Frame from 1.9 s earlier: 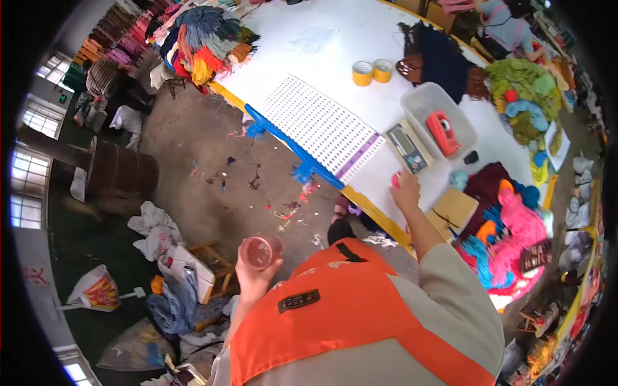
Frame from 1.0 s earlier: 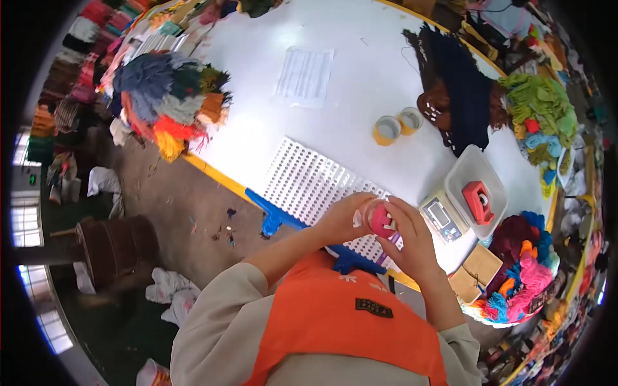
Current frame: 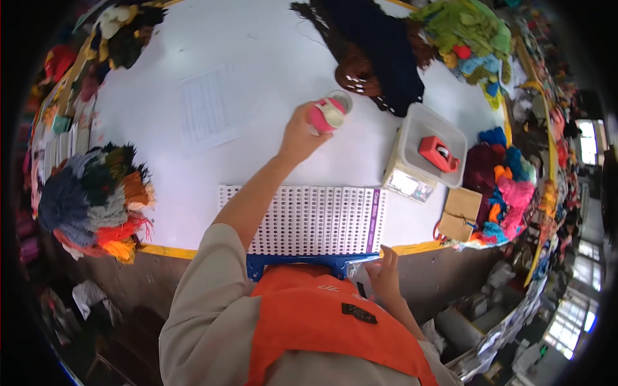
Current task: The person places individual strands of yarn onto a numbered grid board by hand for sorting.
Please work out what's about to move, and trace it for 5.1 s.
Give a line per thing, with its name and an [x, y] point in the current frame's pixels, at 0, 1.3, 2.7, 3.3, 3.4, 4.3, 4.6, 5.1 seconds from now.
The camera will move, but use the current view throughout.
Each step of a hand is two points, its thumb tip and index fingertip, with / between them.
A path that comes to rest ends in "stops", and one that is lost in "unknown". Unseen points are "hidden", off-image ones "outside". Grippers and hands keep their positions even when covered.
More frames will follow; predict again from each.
translucent pink drinking bottle: [323, 118] [307, 108] stops
pink and white bottle lid: [328, 113] [312, 100] stops
digital scale with plastic tub: [411, 179] [411, 182] [429, 161] stops
slate blue yarn skein: [64, 198] [64, 198] [64, 198] [64, 198] [64, 198] [64, 198] [57, 204] [88, 205]
left hand: [331, 133]/[318, 106] [299, 165]/[284, 139] [245, 272]/[246, 265] [233, 309]/[231, 303] [233, 310]/[231, 304] [43, 240]/[35, 237] [39, 236]/[34, 230] unknown
right hand: [368, 265]/[383, 248] [410, 186]/[398, 186] [251, 265]/[263, 245] [233, 295]/[240, 275] [231, 298]/[241, 279] [169, 277]/[173, 266] [139, 273]/[139, 257] [51, 265]/[49, 244]

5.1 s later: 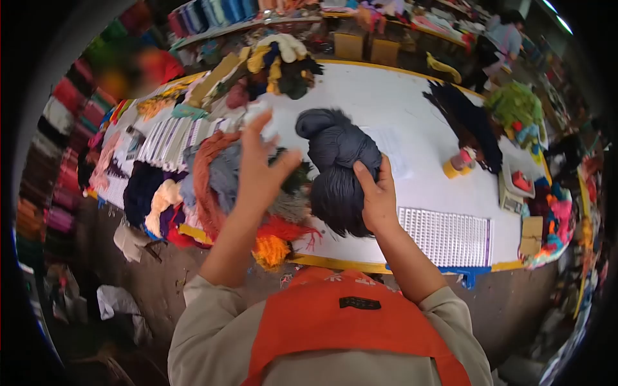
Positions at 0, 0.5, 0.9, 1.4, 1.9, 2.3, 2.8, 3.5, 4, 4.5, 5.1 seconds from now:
slate blue yarn skein: [341, 166] [412, 216] [420, 234] [386, 247] [377, 245] [359, 218] [370, 224] [251, 204] [346, 290] [299, 272] [354, 248]
left hand: [298, 154]/[268, 115] [434, 223]/[434, 191] [437, 239]/[436, 222] [421, 255]/[418, 230] [353, 329]/[376, 300] [274, 307]/[314, 260] [318, 324]/[354, 305] [228, 340]/[312, 280] [378, 361]/[381, 238] [320, 347]/[348, 230] [419, 282]/[432, 247]
right hand: [355, 164]/[364, 146] [445, 232]/[456, 201] [471, 240]/[475, 224] [443, 235]/[434, 204] [458, 252]/[429, 176] [471, 187]/[443, 125] [446, 187]/[429, 134] [420, 236]/[420, 226] [444, 236]/[436, 233] [434, 301]/[425, 291] [421, 277]/[423, 270]

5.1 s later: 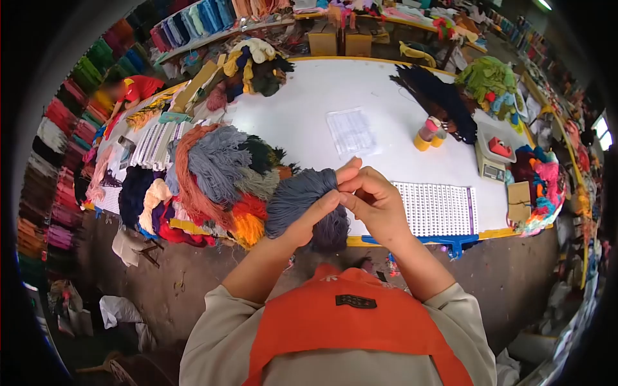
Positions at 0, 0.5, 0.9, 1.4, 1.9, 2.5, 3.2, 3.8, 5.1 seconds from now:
slate blue yarn skein: [304, 201] [313, 204] [317, 207] [320, 202] [322, 202] [327, 199] [329, 203] stops
left hand: [332, 194]/[351, 170] [347, 193]/[359, 186] [350, 193]/[364, 186] [348, 187]/[362, 185] [349, 185]/[368, 180] [358, 188]/[371, 182] [358, 188]/[374, 184] [358, 187]/[375, 183] [359, 194]/[373, 186]
right hand: [342, 198]/[344, 191] [369, 194]/[366, 193] [361, 198]/[361, 191] [367, 191]/[364, 190] [366, 194]/[363, 187] [377, 188]/[371, 189] [373, 196]/[369, 188] [374, 195]/[371, 187] [373, 198]/[371, 195]

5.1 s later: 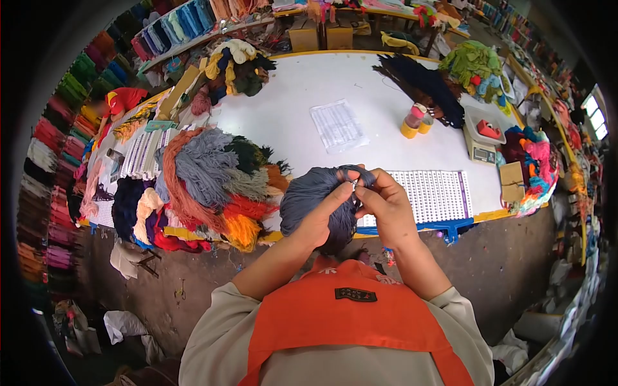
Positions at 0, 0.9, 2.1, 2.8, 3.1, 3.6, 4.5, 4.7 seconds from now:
slate blue yarn skein: [312, 199] [249, 202] [327, 182] [327, 180] [332, 182] [328, 165] [316, 155] [289, 152]
bunch of slate blue yarn strands: [363, 174] [378, 206] [417, 183] [415, 182] [412, 182] [337, 176] [290, 162] [290, 162]
left hand: [344, 185]/[358, 175] [202, 159]/[205, 159] [362, 173]/[360, 180] [358, 170]/[358, 177] [368, 177]/[368, 180] [318, 154]/[321, 159] [348, 161]/[345, 138] [299, 140]/[317, 128]
right hand: [359, 188]/[357, 185] [492, 183]/[490, 184] [369, 170]/[368, 169] [369, 170]/[367, 169] [369, 171]/[367, 169] [368, 169]/[368, 171] [337, 181]/[329, 173] [319, 181]/[315, 177]

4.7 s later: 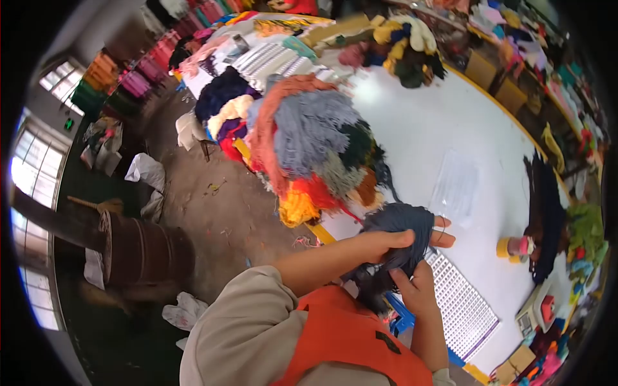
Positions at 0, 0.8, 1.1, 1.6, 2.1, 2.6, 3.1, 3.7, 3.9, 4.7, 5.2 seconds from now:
slate blue yarn skein: [396, 232] [386, 258] [387, 259] [390, 262] [406, 266] [416, 272] stops
left hand: [417, 242]/[446, 227] [442, 286]/[454, 284] [437, 291]/[449, 283] [433, 292]/[442, 299] [437, 289]/[452, 283] [443, 282]/[457, 281] [445, 285]/[456, 280] [446, 280]/[463, 279] [446, 281]/[458, 282] [445, 274]/[459, 278] [445, 285]/[457, 283]
right hand: [395, 271]/[397, 259] [441, 289]/[441, 285] [441, 292]/[443, 285] [439, 290]/[441, 284] [446, 297]/[447, 295] [452, 294]/[451, 286] [455, 294]/[454, 292] [459, 291]/[457, 284] [455, 289]/[455, 280] [462, 292]/[461, 287] [456, 298]/[456, 292]

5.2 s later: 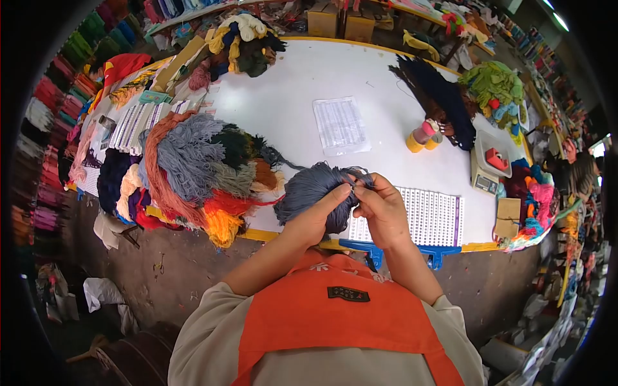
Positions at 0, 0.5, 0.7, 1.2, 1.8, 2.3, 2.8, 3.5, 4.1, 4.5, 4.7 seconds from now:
slate blue yarn skein: [311, 191] [312, 197] [308, 199] [269, 194] [257, 168] [317, 185] [322, 183] [324, 182] [327, 183] [318, 175] [326, 170]
bunch of slate blue yarn strands: [360, 174] [362, 178] [359, 181] [396, 193] [453, 223] [424, 189] [422, 189] [419, 188] [412, 193] [343, 166] [363, 179]
left hand: [341, 186]/[354, 179] [339, 187]/[355, 186] [338, 190]/[352, 191] [220, 138]/[227, 140] [205, 113]/[211, 113] [358, 179]/[359, 182] [365, 183]/[365, 183] [361, 181]/[360, 186] [363, 185]/[365, 187] [310, 148]/[309, 148] [358, 173]/[358, 174]
right hand: [359, 188]/[356, 185] [360, 190]/[355, 185] [355, 195]/[349, 189] [486, 207]/[483, 208] [496, 202]/[492, 204] [371, 180]/[372, 181] [372, 182]/[372, 179] [373, 183]/[372, 181] [370, 187]/[370, 181] stops

